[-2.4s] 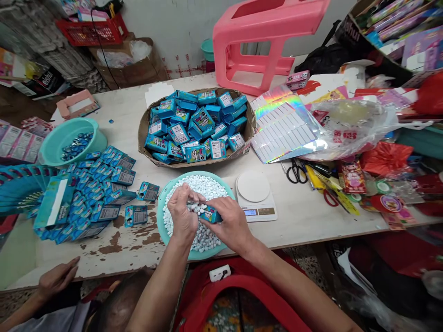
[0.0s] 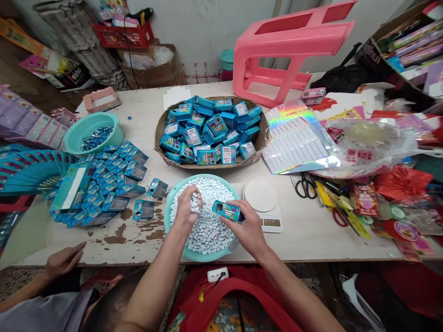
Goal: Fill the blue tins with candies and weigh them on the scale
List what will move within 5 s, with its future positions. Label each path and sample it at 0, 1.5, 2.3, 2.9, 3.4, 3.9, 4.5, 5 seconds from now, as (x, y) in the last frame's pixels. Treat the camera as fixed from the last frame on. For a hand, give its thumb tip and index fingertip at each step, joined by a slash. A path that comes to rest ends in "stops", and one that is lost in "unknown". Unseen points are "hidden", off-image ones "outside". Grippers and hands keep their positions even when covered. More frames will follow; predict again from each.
blue candy tin: (226, 210) (223, 210) (226, 208) (237, 205) (263, 191) stops
blue candy tin: hidden hidden hidden hidden hidden hidden (265, 246) (285, 244)
left hand: (197, 186)/(198, 192) (208, 182)/(211, 188) (221, 178)/(222, 184) (216, 185)/(216, 190) (209, 158)/(206, 150) unknown
right hand: (222, 216)/(226, 204) (217, 216)/(220, 202) (224, 212)/(226, 199) (237, 212)/(242, 197) (264, 193)/(270, 187) (298, 213)/(302, 204) (263, 256)/(265, 246) (283, 249)/(284, 241)

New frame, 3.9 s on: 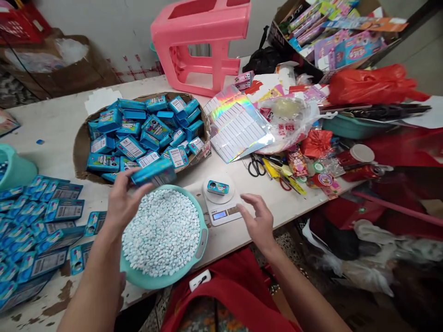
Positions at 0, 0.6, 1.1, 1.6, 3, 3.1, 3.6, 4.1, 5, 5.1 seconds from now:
blue candy tin: hidden (219, 250) (237, 240) (255, 230) (258, 233) (259, 232) (255, 230) (255, 227) (261, 228) (261, 229)
right hand: (239, 207)/(241, 196) (216, 263)/(219, 249) (234, 247)/(237, 236) (253, 234)/(254, 225) (255, 236)/(257, 227) (256, 236)/(258, 227) (254, 233)/(255, 225) (252, 229)/(254, 222) (259, 229)/(261, 223) (259, 232)/(260, 226)

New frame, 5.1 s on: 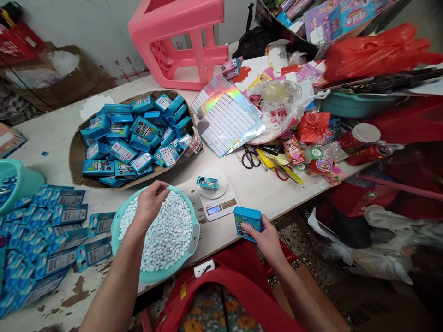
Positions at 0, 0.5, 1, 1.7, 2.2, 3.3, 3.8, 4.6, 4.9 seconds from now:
blue candy tin: (207, 184) (207, 184) (207, 184) (207, 184) (209, 182) (86, 206) (91, 207) stops
blue candy tin: (248, 222) (241, 231) (244, 229) (245, 224) (254, 223) (231, 229) (227, 227) (155, 236) (144, 242)
left hand: (170, 190)/(170, 188) (161, 208)/(163, 206) (165, 214)/(165, 215) (185, 193)/(186, 193) (203, 180)/(208, 175) (82, 208)/(65, 206) (131, 218)/(131, 208) (113, 224)/(118, 224) (104, 228)/(112, 229)
right hand: (244, 225)/(248, 218) (237, 234)/(241, 226) (242, 232)/(245, 223) (242, 226)/(245, 219) (251, 226)/(253, 218) (227, 240)/(233, 220) (227, 238)/(231, 218) (151, 245)/(156, 228) (138, 251)/(138, 236)

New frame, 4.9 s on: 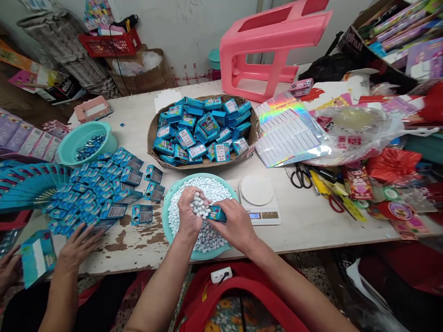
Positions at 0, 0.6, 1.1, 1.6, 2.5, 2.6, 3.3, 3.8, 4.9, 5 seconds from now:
blue candy tin: (216, 214) (220, 210) (221, 213) (223, 221) (236, 237) (240, 234) (225, 217) (215, 207) (221, 203) (219, 207)
left hand: (197, 189)/(199, 193) (203, 182)/(204, 190) (206, 182)/(207, 190) (208, 195)/(210, 202) (221, 196)/(222, 193) (225, 199)/(223, 196) (197, 187)/(198, 192) (197, 179)/(198, 186) (202, 176)/(204, 184) (202, 175)/(205, 183)
right hand: (210, 220)/(212, 208) (214, 216)/(217, 204) (217, 220)/(220, 206) (220, 230)/(222, 216) (230, 246)/(240, 231) (234, 245)/(244, 231) (222, 225)/(229, 213) (208, 213)/(212, 202) (215, 211)/(218, 199) (215, 210)/(218, 199)

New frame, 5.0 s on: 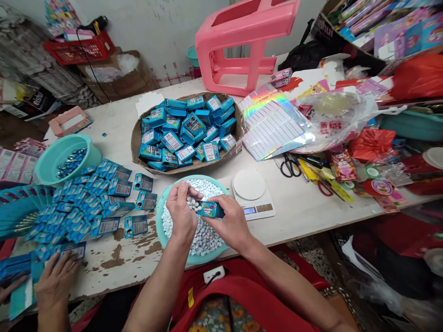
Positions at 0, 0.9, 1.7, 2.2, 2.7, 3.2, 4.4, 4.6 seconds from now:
blue candy tin: (210, 209) (205, 206) (255, 182) stops
blue candy tin: hidden hidden hidden (221, 222) (251, 220) (297, 225) (208, 220) (204, 220)
right hand: (205, 213)/(207, 201) (198, 214)/(202, 198) (261, 184)/(271, 176) (221, 231)/(227, 205) (256, 224)/(258, 212) (297, 220)/(303, 217) (203, 225)/(203, 212) (200, 224)/(200, 211)

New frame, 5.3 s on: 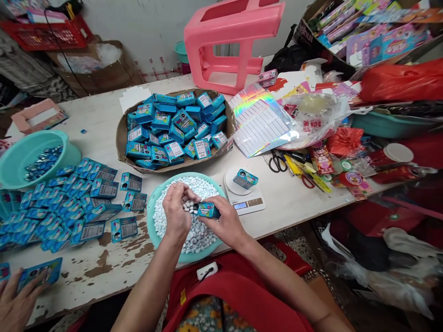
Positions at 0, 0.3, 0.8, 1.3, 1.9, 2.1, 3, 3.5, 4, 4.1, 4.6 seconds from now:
blue candy tin: (208, 210) (204, 211) (207, 212) (222, 210) (202, 213) (199, 213) (198, 210) (198, 212) (201, 215) (204, 216) (272, 230)
left hand: (182, 184)/(188, 189) (185, 184)/(191, 188) (174, 183)/(182, 185) (208, 197)/(202, 195) (174, 192)/(178, 197) (174, 189)/(177, 196) (172, 185)/(177, 194) (175, 186)/(179, 190) (189, 192)/(190, 194) (189, 187)/(189, 189) (249, 181)/(254, 173)
right hand: (201, 217)/(202, 203) (200, 218)/(201, 204) (204, 220)/(207, 204) (218, 217)/(221, 203) (199, 219)/(199, 206) (194, 221)/(194, 206) (194, 216)/(193, 205) (196, 219)/(195, 205) (193, 224)/(196, 208) (200, 228)/(205, 209) (270, 237)/(274, 226)

